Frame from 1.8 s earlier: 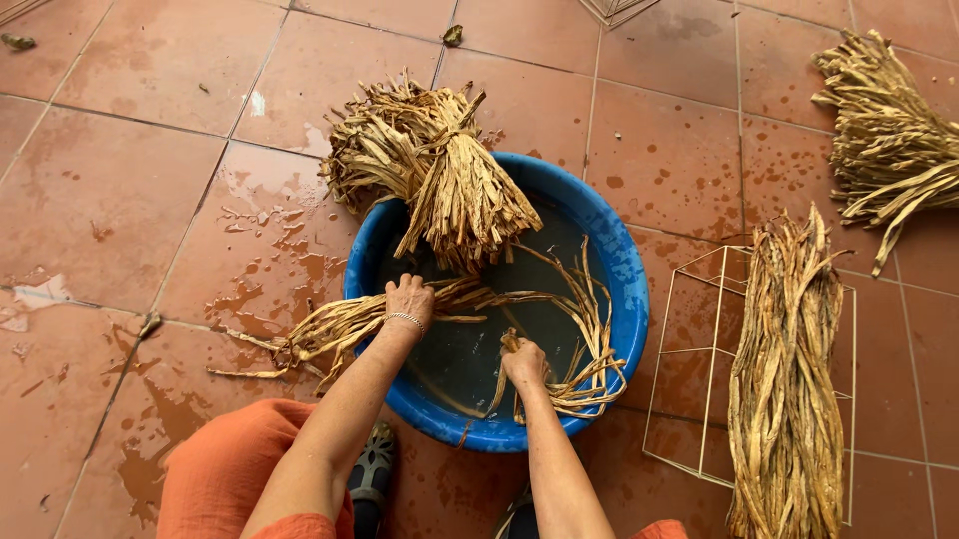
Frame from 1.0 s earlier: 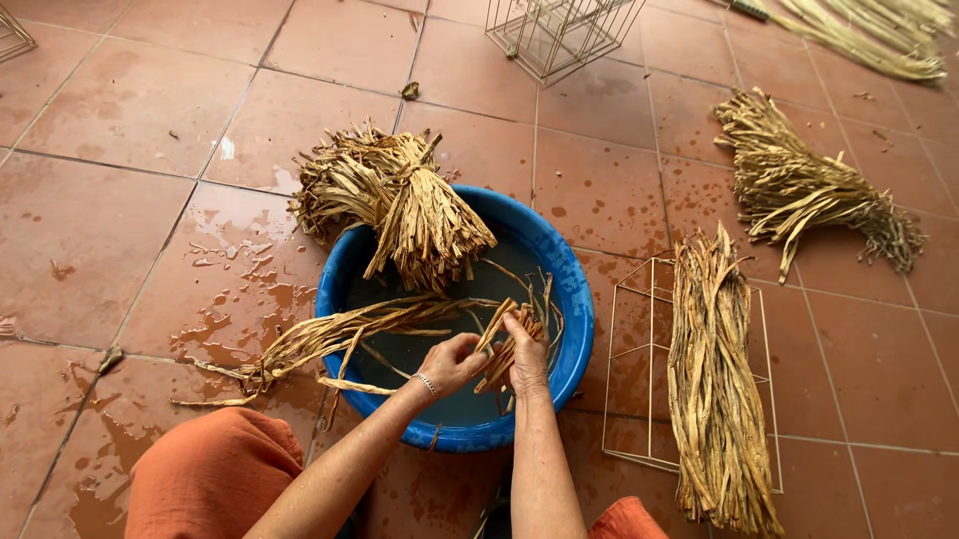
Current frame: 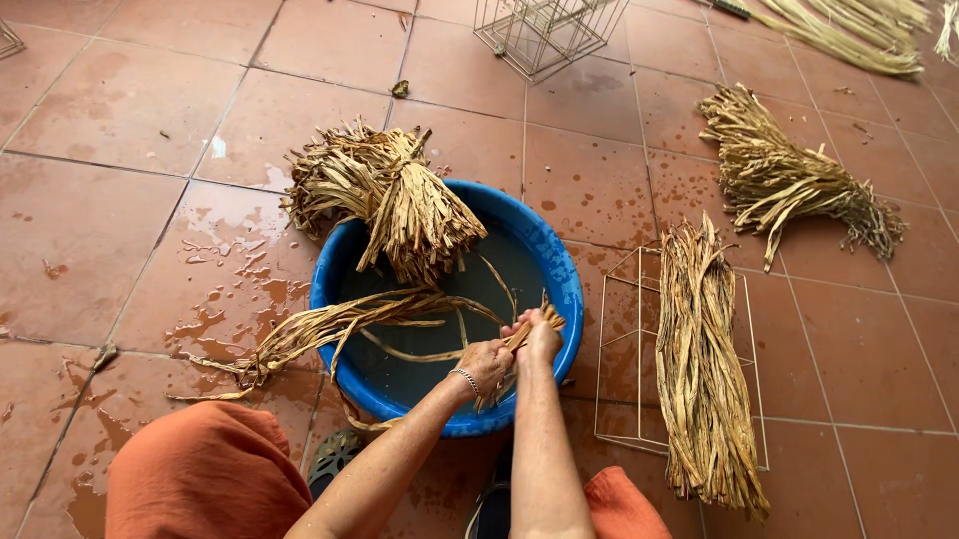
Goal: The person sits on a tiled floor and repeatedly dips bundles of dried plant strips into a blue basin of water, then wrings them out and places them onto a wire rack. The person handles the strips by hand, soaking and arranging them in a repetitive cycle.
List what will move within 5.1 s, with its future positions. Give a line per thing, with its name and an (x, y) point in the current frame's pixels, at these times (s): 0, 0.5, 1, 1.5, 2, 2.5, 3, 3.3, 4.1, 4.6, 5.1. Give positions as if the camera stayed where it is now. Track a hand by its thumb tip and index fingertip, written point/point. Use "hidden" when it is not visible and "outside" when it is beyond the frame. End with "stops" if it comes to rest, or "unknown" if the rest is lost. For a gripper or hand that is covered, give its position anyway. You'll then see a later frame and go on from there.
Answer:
bunch of wet plant strips: (518, 335) (559, 342) (595, 336) (616, 341) (618, 334) (528, 340) (524, 354) (520, 347) (502, 320) stops
left hand: (506, 348)/(510, 358) (508, 383)/(509, 401) (504, 397)/(503, 419) (466, 409)/(462, 434) (428, 384)/(423, 397) (397, 392)/(399, 389) (386, 316)/(385, 314) (412, 319)/(412, 320) (476, 330)/(475, 327) (467, 332)/(475, 340) (469, 333)/(476, 345)
right hand: (538, 301)/(531, 304) (607, 314)/(608, 308) (658, 316)/(663, 307) (704, 333)/(717, 324) (709, 298)/(708, 294) (527, 324)/(539, 312) (461, 350)/(472, 343) (475, 326)/(476, 330) (486, 313)/(485, 309) (509, 305)/(508, 316) (483, 306)/(480, 307)

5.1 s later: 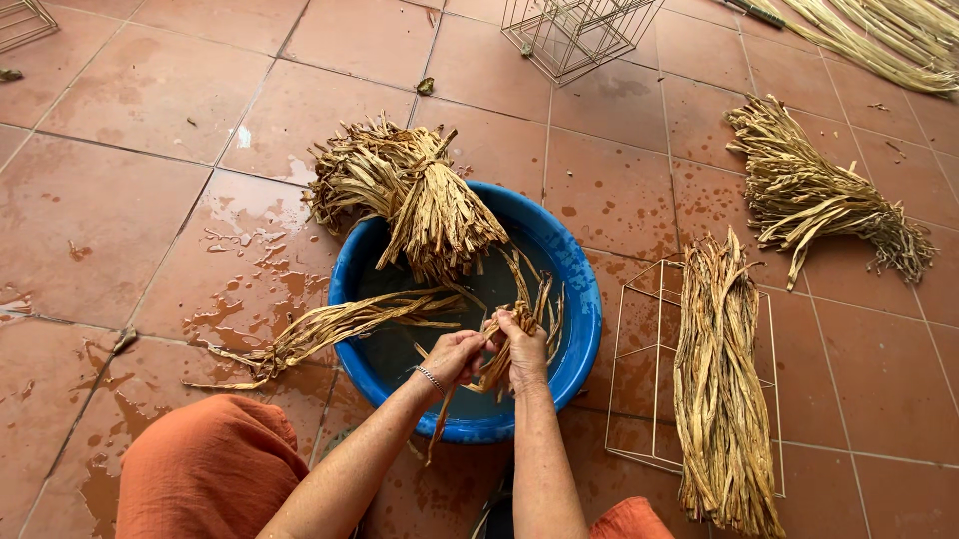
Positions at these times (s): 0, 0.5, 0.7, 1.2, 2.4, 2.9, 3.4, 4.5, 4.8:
bunch of wet plant strips: (518, 325) (517, 321) (510, 327) (526, 319) (508, 330) (527, 353) (559, 371) (632, 369) (578, 354)
left hand: (484, 338)/(490, 350) (461, 336)/(485, 343) (457, 326)/(474, 341) (463, 333)/(477, 341) (477, 340)/(482, 357) (498, 381)/(499, 396) (509, 417)/(504, 429) (450, 409)/(448, 424) (434, 396)/(430, 396)
right hand: (500, 311)/(496, 312) (492, 323)/(491, 322) (474, 340)/(478, 327) (515, 316)/(517, 321) (484, 322)/(477, 324) (553, 314)/(547, 319) (619, 330)/(611, 330) (741, 354)/(741, 349) (643, 305)/(646, 304)

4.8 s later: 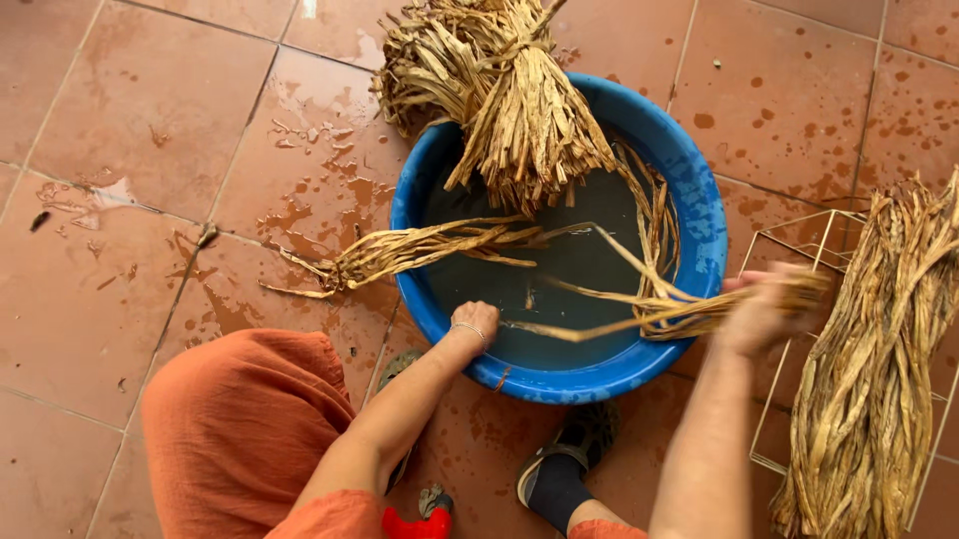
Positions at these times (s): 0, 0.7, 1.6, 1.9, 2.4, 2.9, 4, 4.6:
bunch of wet plant strips: (674, 310) (624, 313) (620, 279) (622, 264) (654, 256) (644, 252) (756, 341) (617, 308)
left hand: (499, 323)/(496, 322) (478, 243)/(478, 235) (575, 274)/(570, 271) (589, 268)/(588, 260) (627, 290)/(617, 291) (628, 322)/(629, 318) (503, 298)/(497, 301) (488, 270)/(491, 264)
right hand: (781, 266)/(785, 264) (540, 290)/(548, 284) (588, 256)/(579, 248) (598, 245)/(589, 241) (650, 226)/(642, 227) (745, 216)/(747, 218) outside (545, 295)/(548, 285)

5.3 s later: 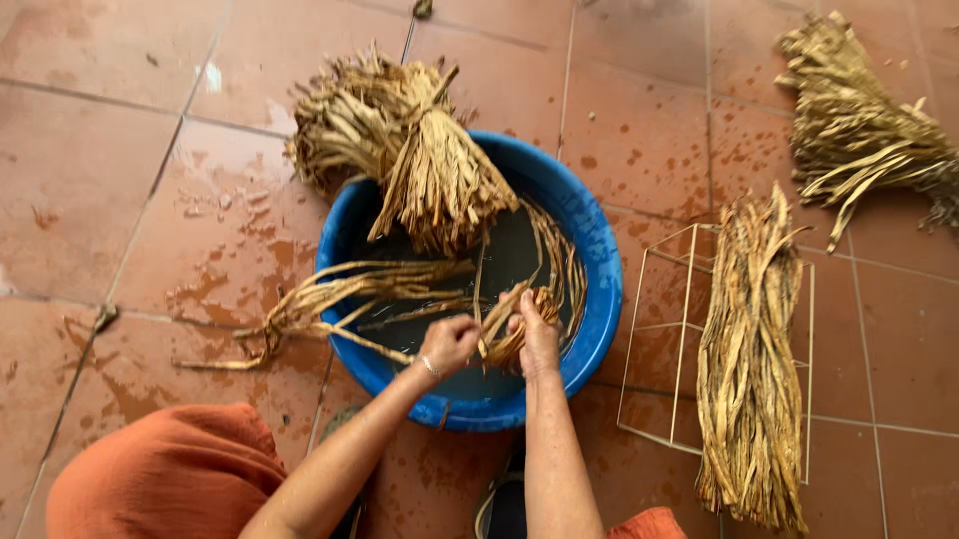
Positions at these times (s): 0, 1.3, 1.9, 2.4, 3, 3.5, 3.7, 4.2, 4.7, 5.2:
bunch of wet plant strips: (527, 317) (540, 334) (618, 322) (642, 326) (561, 286) (551, 325) (553, 305) (535, 283) (515, 279) (581, 285)
left hand: (476, 328)/(479, 326) (499, 362)/(498, 367) (486, 370)/(481, 381) (445, 353)/(443, 366) (416, 349)/(418, 339) (430, 298)/(429, 293) (434, 297)/(427, 286) (496, 289)/(495, 284) (518, 224)/(518, 227) (535, 268)/(530, 284)
right hand: (525, 293)/(519, 293) (572, 291)/(575, 293) (704, 290)/(709, 285) (769, 309)/(780, 306) (544, 287)/(545, 282) (470, 337)/(476, 336) (500, 303)/(505, 314) (508, 273)/(501, 267) (531, 203)/(527, 205) (617, 208)/(621, 220)

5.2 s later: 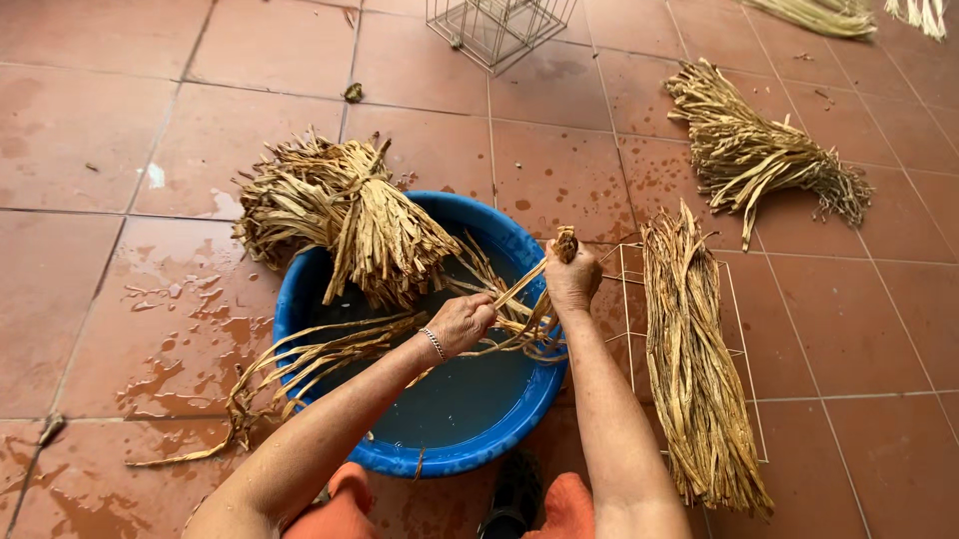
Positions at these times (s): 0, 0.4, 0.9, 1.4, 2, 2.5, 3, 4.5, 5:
bunch of wet plant strips: (532, 314) (574, 336) (588, 343) (608, 354) (531, 345) (513, 338) (497, 340) (565, 346) (594, 352)
left hand: (487, 305)/(485, 321) (477, 349)/(473, 366) (447, 379)/(441, 394) (404, 397)/(398, 417) (381, 391)/(381, 381) (386, 341)/(381, 341) (467, 345)/(467, 341) (487, 372)/(484, 385) (454, 394)/(450, 409)
right hand: (551, 240)/(557, 250) (615, 267)/(613, 277) (666, 295)/(667, 294) (708, 326)/(717, 318) (551, 304)/(551, 304) (497, 339)/(502, 333) (488, 315)/(482, 310) (621, 285)/(617, 294) (676, 312)/(681, 312)

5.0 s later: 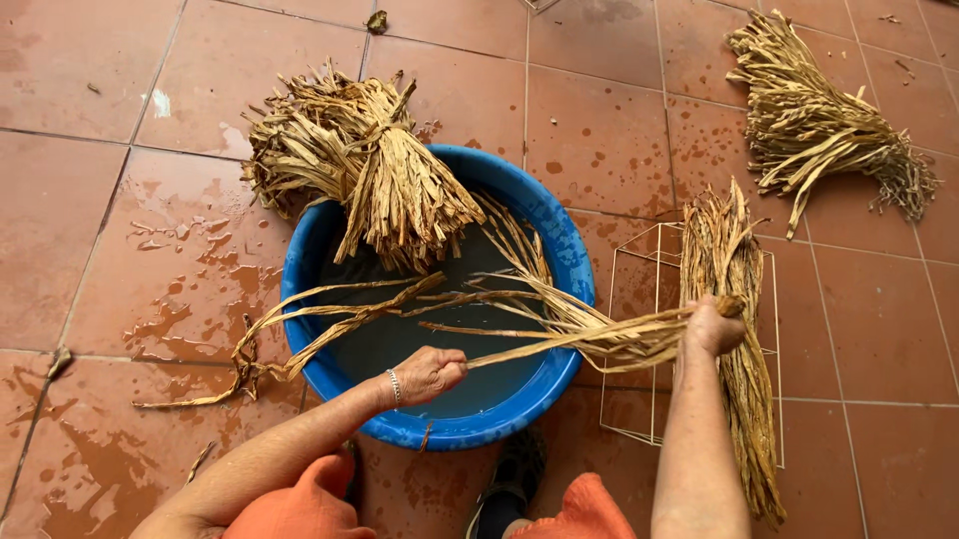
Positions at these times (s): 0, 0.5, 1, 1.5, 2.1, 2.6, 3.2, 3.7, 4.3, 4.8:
bunch of wet plant strips: (614, 335) (622, 343) (559, 327) (536, 334) (516, 322) (513, 318) (517, 296) (556, 318) (581, 336) (612, 339)
left hand: (464, 366)/(458, 380) (430, 374)/(425, 384) (395, 318)/(396, 308) (428, 313)/(428, 306) (490, 325)/(497, 328) (511, 286)/(518, 290) (501, 304)/(498, 312) (506, 340)/(502, 345) (487, 364)/(486, 382) (453, 378)/(448, 397)
right hand: (706, 300)/(713, 301) (726, 310)/(739, 312) (581, 286)/(586, 286) (523, 306)/(528, 304) (510, 292)/(511, 293) (513, 284)/(507, 280) (509, 275)/(520, 279) (576, 258)/(588, 265) (645, 292)/(649, 293) (709, 318)/(718, 315)

